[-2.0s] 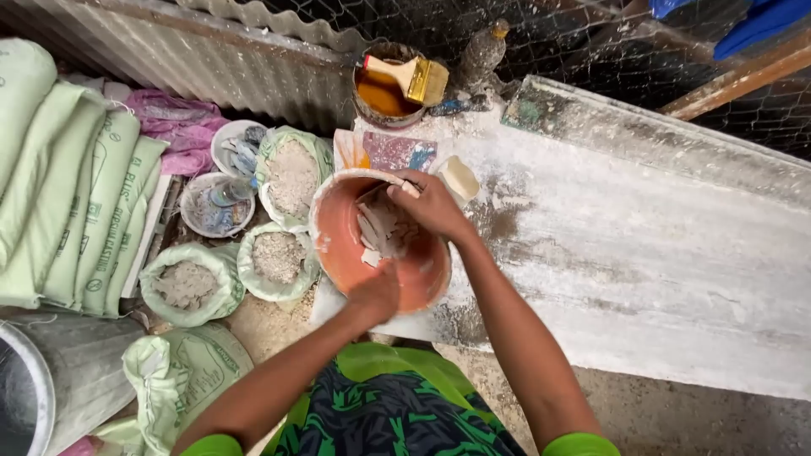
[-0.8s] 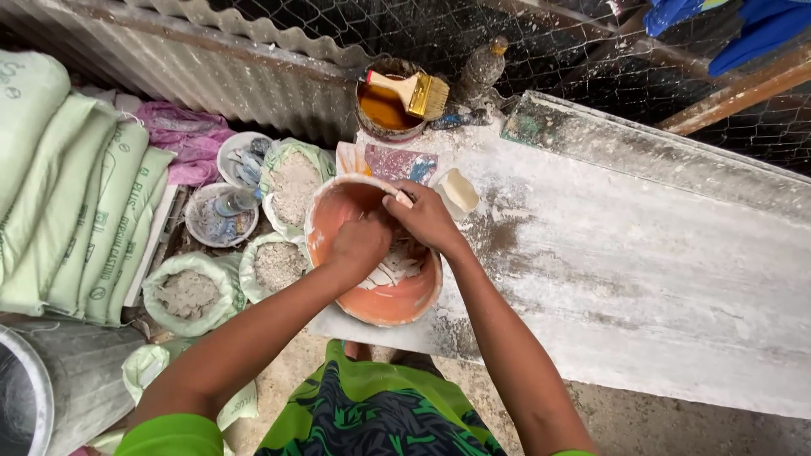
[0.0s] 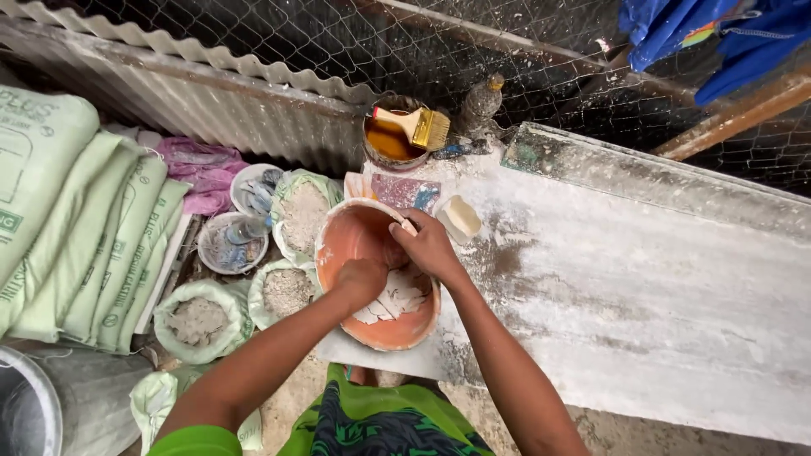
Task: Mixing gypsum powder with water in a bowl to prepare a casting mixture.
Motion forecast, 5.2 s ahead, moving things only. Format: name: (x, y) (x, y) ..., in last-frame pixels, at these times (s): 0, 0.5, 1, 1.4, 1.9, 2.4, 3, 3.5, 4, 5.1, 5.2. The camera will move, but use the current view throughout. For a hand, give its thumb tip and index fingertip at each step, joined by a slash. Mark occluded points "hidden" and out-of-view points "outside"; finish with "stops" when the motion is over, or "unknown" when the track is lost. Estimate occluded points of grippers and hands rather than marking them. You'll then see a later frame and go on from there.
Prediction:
orange plastic bucket: (376, 275) (377, 277) (380, 272) (383, 269) (421, 262) (427, 263) (418, 265) (417, 270) (416, 268) (404, 292) (427, 282)
plaster-stained putty knife: (383, 308) (366, 314) (359, 268) (347, 269) (407, 261) (434, 231) (438, 236) (435, 241) (440, 263) (397, 314) (361, 241)
left hand: (374, 276)/(372, 284) (402, 288)/(399, 292) (353, 305)/(352, 312) (342, 303)/(344, 295) (388, 287)/(391, 275) (435, 246)/(437, 242) (428, 261)/(434, 255) (435, 277)/(437, 273) (428, 290)/(430, 286) (394, 322)/(396, 299) (345, 273)/(360, 277)
right hand: (391, 225)/(391, 216) (391, 230)/(391, 219) (399, 223)/(397, 217) (403, 222)/(402, 218) (472, 223)/(468, 221) (487, 229)/(492, 226) (474, 228)/(469, 217) (471, 226)/(459, 214) (472, 229)/(466, 221) (448, 257)/(448, 241) (480, 262)/(486, 249)

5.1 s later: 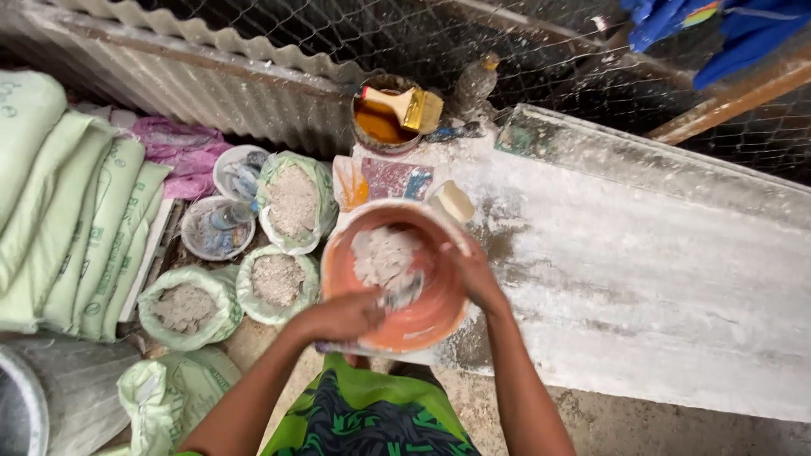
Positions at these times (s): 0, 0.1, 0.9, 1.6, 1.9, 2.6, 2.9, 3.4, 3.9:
orange plastic bucket: (397, 276) (420, 266) (339, 335) (171, 317) (148, 306) (231, 330) (373, 338) (506, 309) (455, 266)
plaster-stained putty knife: (390, 299) (352, 224) (396, 239) (396, 239) (396, 239) (396, 239) (396, 239) (393, 244) (397, 172)
left hand: (387, 307)/(388, 283) (336, 258)/(351, 261) (321, 346)/(336, 322) (102, 335)/(124, 350) (82, 320)/(100, 332) (171, 328)/(182, 305) (315, 312)/(328, 292) (381, 272)/(369, 266) (380, 179)/(362, 160)
right hand: (442, 239)/(441, 224) (474, 245)/(480, 231) (400, 311)/(401, 266) (226, 286)/(230, 301) (210, 283)/(203, 308) (265, 322)/(283, 286) (430, 366)/(439, 340) (560, 337)/(562, 304) (514, 274)/(511, 254)

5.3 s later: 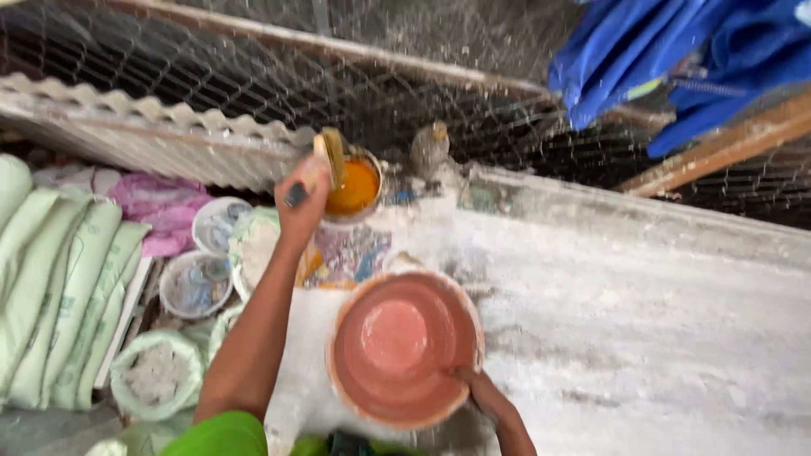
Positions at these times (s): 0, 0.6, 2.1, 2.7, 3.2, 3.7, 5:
orange plastic bucket: (404, 348) (453, 359) (450, 354) (444, 351) (447, 353) (446, 356) (462, 364)
wide paintbrush with wooden handle: (317, 165) (423, 356) hidden (405, 356) (427, 354) (441, 397) (451, 399)
left hand: (323, 171)/(325, 170) (454, 374)/(453, 361) (465, 368)/(465, 367) (416, 368)/(417, 360) (435, 339)/(423, 342) (454, 407)/(456, 398) (490, 408)/(482, 404)
right hand: (448, 366)/(445, 344) (497, 414)/(523, 359) (480, 427)/(504, 376) (464, 422)/(499, 385) (469, 425)/(499, 373) (458, 428)/(494, 383) (523, 409)/(519, 350)

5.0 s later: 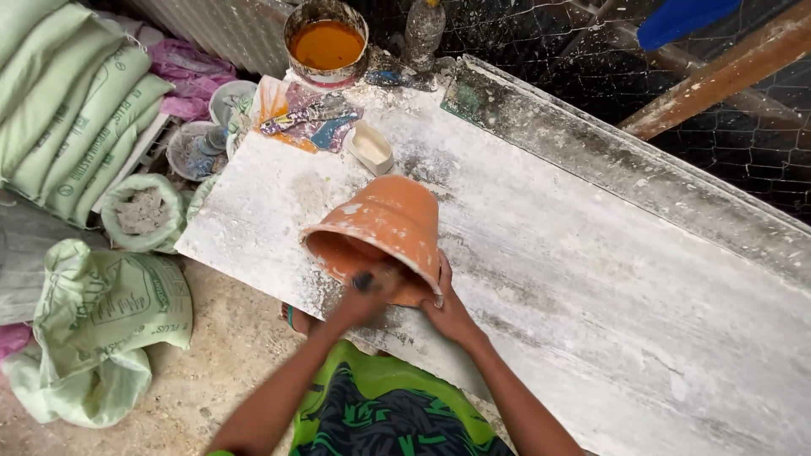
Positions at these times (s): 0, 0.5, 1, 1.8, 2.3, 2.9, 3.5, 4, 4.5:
orange plastic bucket: (378, 238) (399, 239) (394, 235) (396, 265) (367, 258) (370, 263) (364, 259) (351, 236) (293, 191)
wide paintbrush with wooden handle: (366, 281) (382, 275) (395, 270) (370, 240) (389, 262) (371, 249) (399, 258) (200, 187) (179, 3)
left hand: (398, 298)/(393, 294) (387, 236)/(380, 234) (400, 265)/(400, 268) (402, 250)/(392, 257) (387, 233)/(385, 238) (413, 254)/(411, 257) (390, 257)/(388, 267) (252, 194)/(257, 199) (227, 41)/(224, 31)
right hand: (424, 299)/(440, 245) (446, 287)/(456, 230) (429, 298)/(452, 247) (444, 251)/(454, 215) (383, 221)/(373, 204) (358, 238)/(349, 222) (345, 214)/(343, 199) (393, 191)/(403, 183) (331, 188)/(351, 175)

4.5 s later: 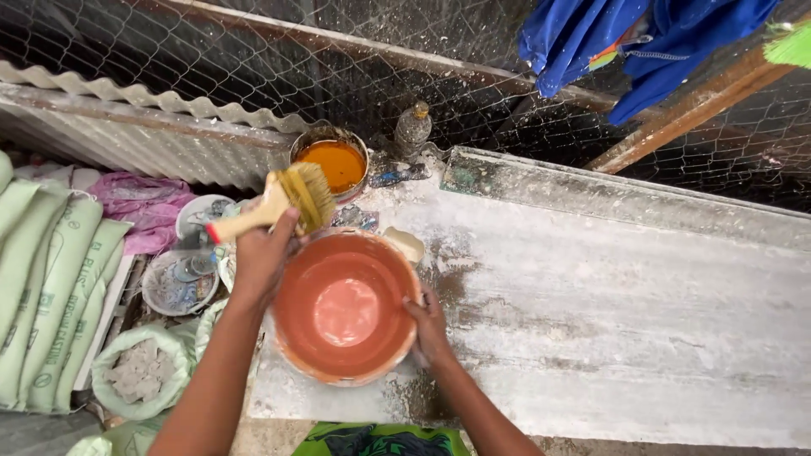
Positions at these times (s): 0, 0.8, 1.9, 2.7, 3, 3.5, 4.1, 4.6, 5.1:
orange plastic bucket: (345, 307) (319, 316) (448, 326) outside outside outside outside outside outside
wide paintbrush with wooden handle: (276, 206) (347, 150) (377, 165) hidden hidden hidden hidden hidden hidden
left hand: (293, 211)/(280, 199) (341, 163)/(344, 165) (411, 329)/(383, 296) outside outside outside outside outside outside
right hand: (402, 300)/(409, 279) (456, 334)/(450, 342) (508, 389)/(520, 355) outside outside outside outside outside outside

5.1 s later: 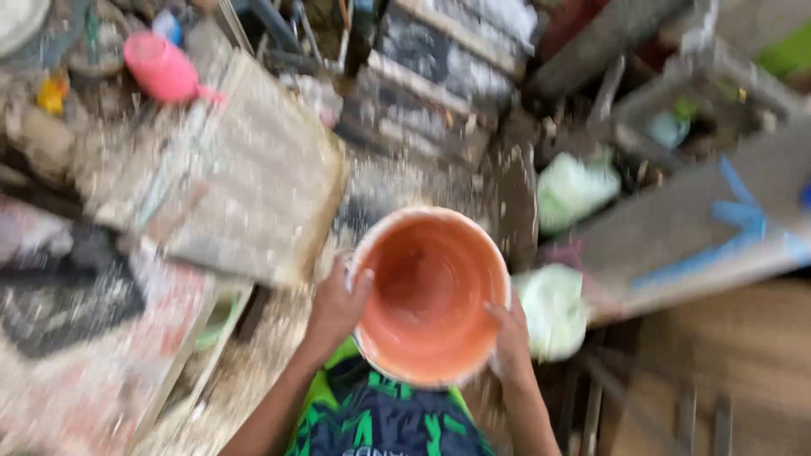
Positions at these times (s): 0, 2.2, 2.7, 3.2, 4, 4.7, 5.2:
orange plastic bucket: (428, 296) (422, 22) (391, 128) (393, 150) (377, 181) (348, 59) (348, 59)
pink plastic water dipper: (162, 68) (162, 68) (162, 68) (162, 68) (162, 68) (152, 64) (295, 86)
left hand: (367, 273)/(357, 257) (457, 50)/(456, 72) (418, 151)/(422, 167) (412, 168)/(409, 172) (396, 187)/(408, 207) (203, 99)/(185, 99) (321, 102)/(318, 105)

